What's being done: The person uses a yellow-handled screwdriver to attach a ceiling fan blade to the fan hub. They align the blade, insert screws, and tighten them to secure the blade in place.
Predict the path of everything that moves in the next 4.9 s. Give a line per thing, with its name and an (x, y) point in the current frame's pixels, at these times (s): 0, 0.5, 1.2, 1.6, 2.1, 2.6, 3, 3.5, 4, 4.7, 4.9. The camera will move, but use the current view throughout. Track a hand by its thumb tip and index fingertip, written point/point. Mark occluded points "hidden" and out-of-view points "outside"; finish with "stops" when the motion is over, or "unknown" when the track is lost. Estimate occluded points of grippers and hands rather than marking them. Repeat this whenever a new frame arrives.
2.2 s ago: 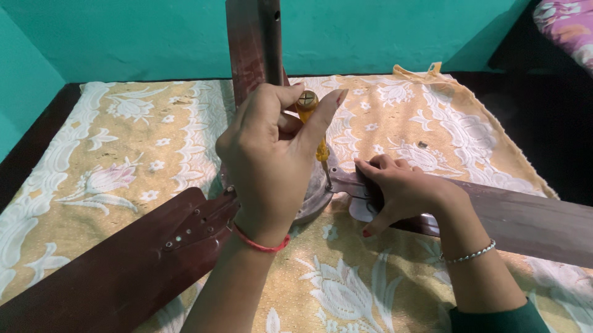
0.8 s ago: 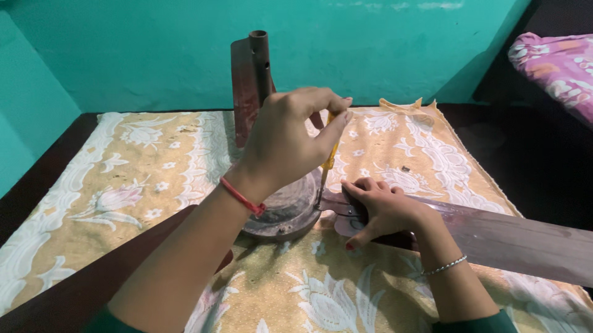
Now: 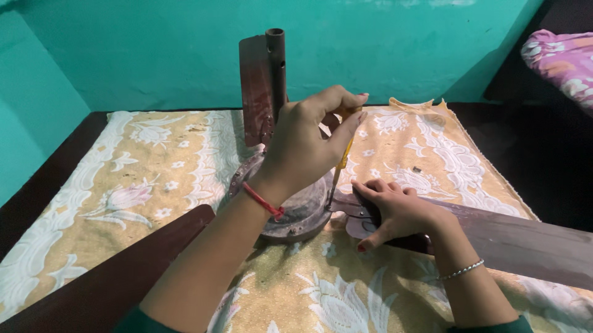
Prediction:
left hand: (360, 116)/(362, 103) (359, 108)/(359, 98) (355, 107)/(360, 90) (347, 114)/(351, 96) (353, 114)/(357, 100) (366, 108)/(364, 93) (361, 109)/(361, 98) (361, 108)/(365, 101) (359, 104)/(361, 96) (362, 108)/(355, 101) (363, 108)/(353, 105)
right hand: (365, 255)/(354, 183) (366, 255)/(353, 184) (374, 261)/(353, 182) (390, 260)/(354, 187) stops

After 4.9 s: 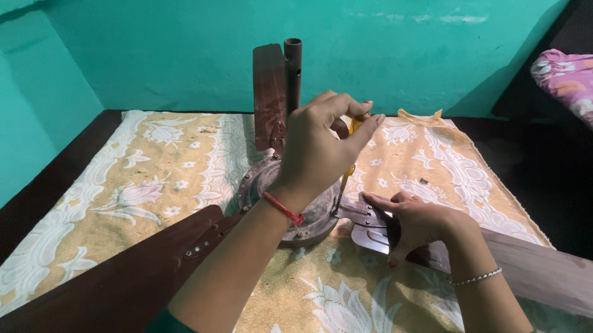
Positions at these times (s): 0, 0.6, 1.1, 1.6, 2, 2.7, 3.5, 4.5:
yellow-handled screwdriver: (348, 168) (349, 168) (349, 168) (346, 170) (343, 177) (337, 173) (344, 170) (344, 167)
glossy maroon fan blade: (505, 259) (512, 263) (508, 267) (498, 271) (492, 285) (477, 250) (498, 244) (491, 242)
small dark screw: (335, 216) (334, 218) (335, 216) (330, 217) (324, 222) (321, 219) (332, 220) (331, 216)
left hand: (376, 119)/(367, 116) (377, 117)/(378, 112) (373, 122)/(361, 116) (373, 126)/(359, 118) (378, 134)/(363, 128) (366, 125)/(353, 120) (360, 119)/(361, 99) (369, 115)/(373, 105)
right hand: (399, 271)/(363, 195) (396, 269)/(363, 196) (396, 272)/(361, 195) (387, 210)/(396, 186) (434, 241)/(461, 234) (439, 243)/(441, 243) (439, 243)/(439, 242) (435, 241)/(434, 239)

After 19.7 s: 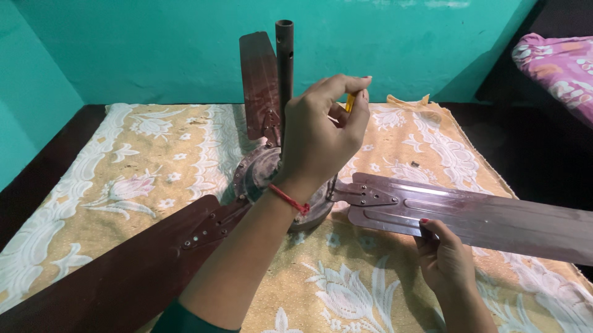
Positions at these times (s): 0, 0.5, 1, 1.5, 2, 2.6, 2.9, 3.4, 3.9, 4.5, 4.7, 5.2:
yellow-handled screwdriver: (343, 144) (340, 144) (347, 144) (352, 144) (350, 156) (325, 183) (309, 215) (296, 219) (294, 215) (293, 215) (298, 206) (317, 177)
glossy maroon fan blade: (478, 218) (479, 219) (478, 218) (476, 219) (473, 220) (473, 225) (476, 228) (465, 224) (451, 221) (433, 217) stops
small dark screw: (330, 198) (329, 199) (330, 198) hidden hidden (325, 229) (325, 229) (325, 229) (325, 229) (325, 229) (323, 224) (354, 206)
left hand: (365, 96)/(368, 84) (360, 94)/(363, 82) (376, 90)/(378, 78) (379, 94)/(375, 80) (370, 108)/(363, 98) (350, 125)/(350, 119) (363, 166)/(360, 161) (343, 172)/(341, 165) (336, 167)/(338, 158) (336, 167)/(335, 159) (337, 168)/(336, 159) (330, 149)/(325, 133)
right hand: (429, 222)/(431, 220) (428, 222)/(431, 220) (429, 222)/(430, 220) (427, 222)/(429, 220) (426, 225)/(430, 223) (438, 227)/(441, 227) (438, 228)/(443, 228) (439, 239)/(446, 234) (428, 249)/(430, 252) (356, 239)/(358, 232) (322, 229)/(323, 220) (349, 209)/(348, 206)

